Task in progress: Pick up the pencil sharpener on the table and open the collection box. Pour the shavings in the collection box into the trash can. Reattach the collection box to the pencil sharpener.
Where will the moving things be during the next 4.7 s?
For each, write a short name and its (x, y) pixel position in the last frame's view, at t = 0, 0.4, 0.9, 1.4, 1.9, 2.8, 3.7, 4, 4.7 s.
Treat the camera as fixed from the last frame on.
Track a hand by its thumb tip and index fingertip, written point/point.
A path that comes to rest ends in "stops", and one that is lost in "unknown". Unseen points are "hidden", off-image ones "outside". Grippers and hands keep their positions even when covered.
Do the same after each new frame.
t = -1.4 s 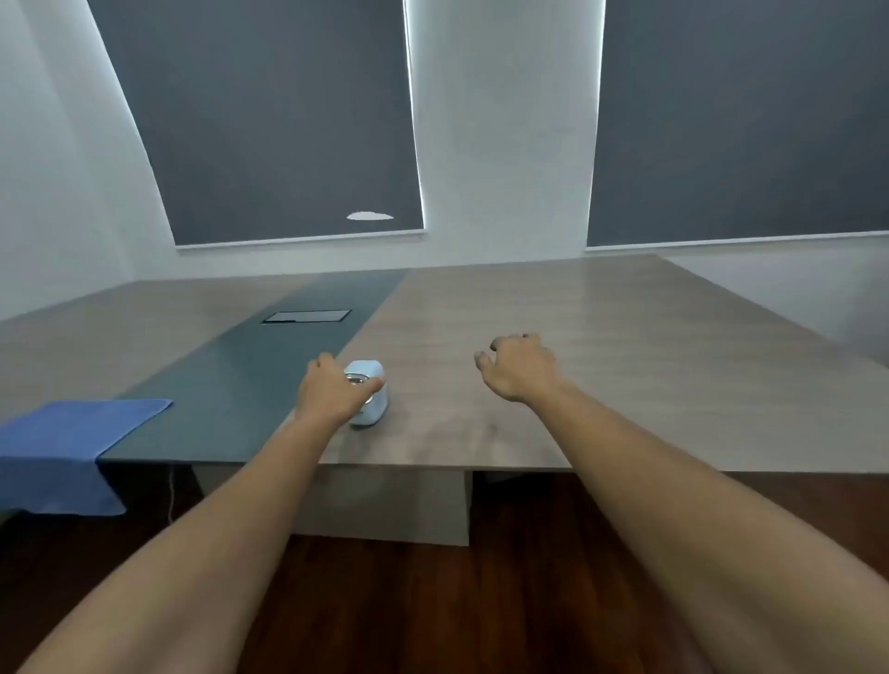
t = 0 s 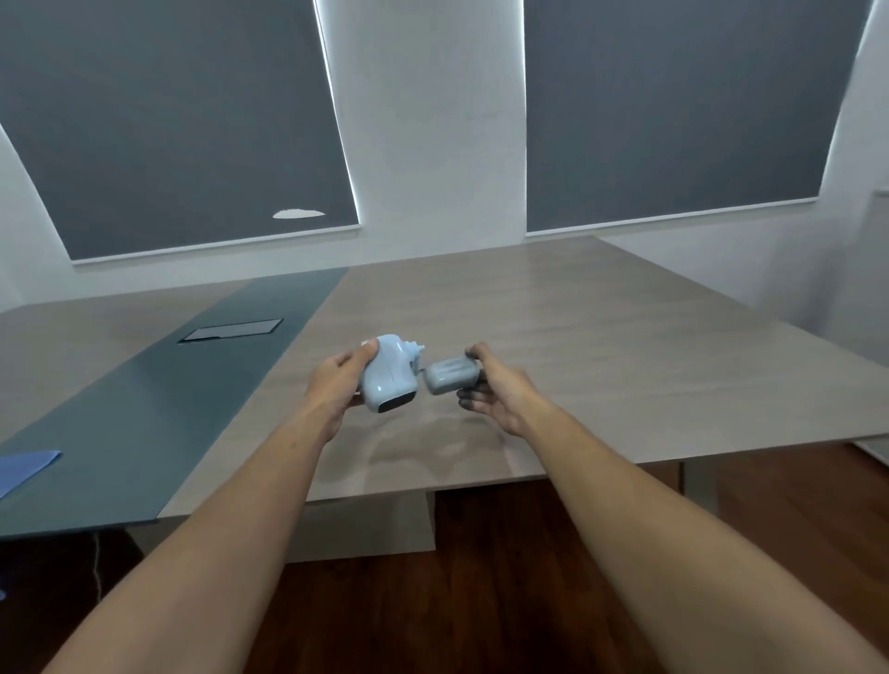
light blue pencil sharpener: (390, 372) (418, 383) (434, 402) stops
translucent blue shavings collection box: (451, 374) (504, 371) (585, 361) outside outside outside outside outside (631, 445)
left hand: (375, 344)/(379, 355) (431, 377)/(395, 360) (471, 349)/(431, 335) (810, 434)/(794, 437) outside outside outside outside/(794, 640) (525, 428)/(499, 438)
right hand: (462, 354)/(462, 374) (515, 371)/(525, 370) (602, 357)/(607, 364) outside outside outside outside outside (617, 394)/(640, 437)

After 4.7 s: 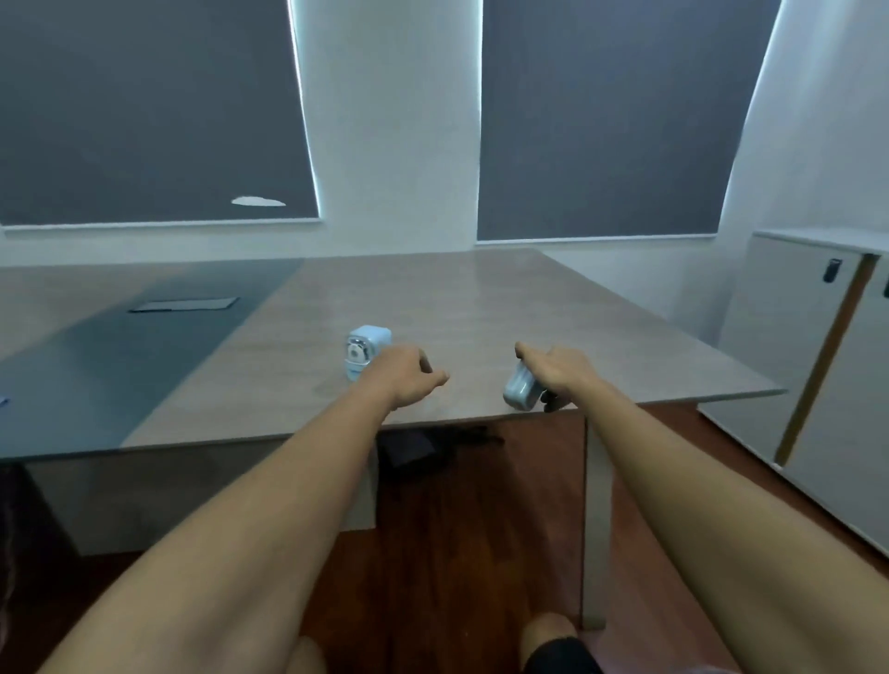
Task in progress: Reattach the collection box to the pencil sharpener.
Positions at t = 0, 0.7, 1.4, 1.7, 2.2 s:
light blue pencil sharpener: (367, 350) (367, 352) (365, 338) (367, 336) (373, 327)
translucent blue shavings collection box: (524, 386) (425, 346) (412, 340) (406, 341) hidden
left hand: (446, 373)/(427, 384) (380, 358)/(344, 342) (351, 333)/(359, 332) (354, 330)/(359, 322) (362, 324)/(355, 317)
right hand: (516, 347)/(531, 381) (437, 363)/(443, 337) (423, 322)/(420, 340) (414, 322)/(413, 340) (390, 327)/(391, 338)

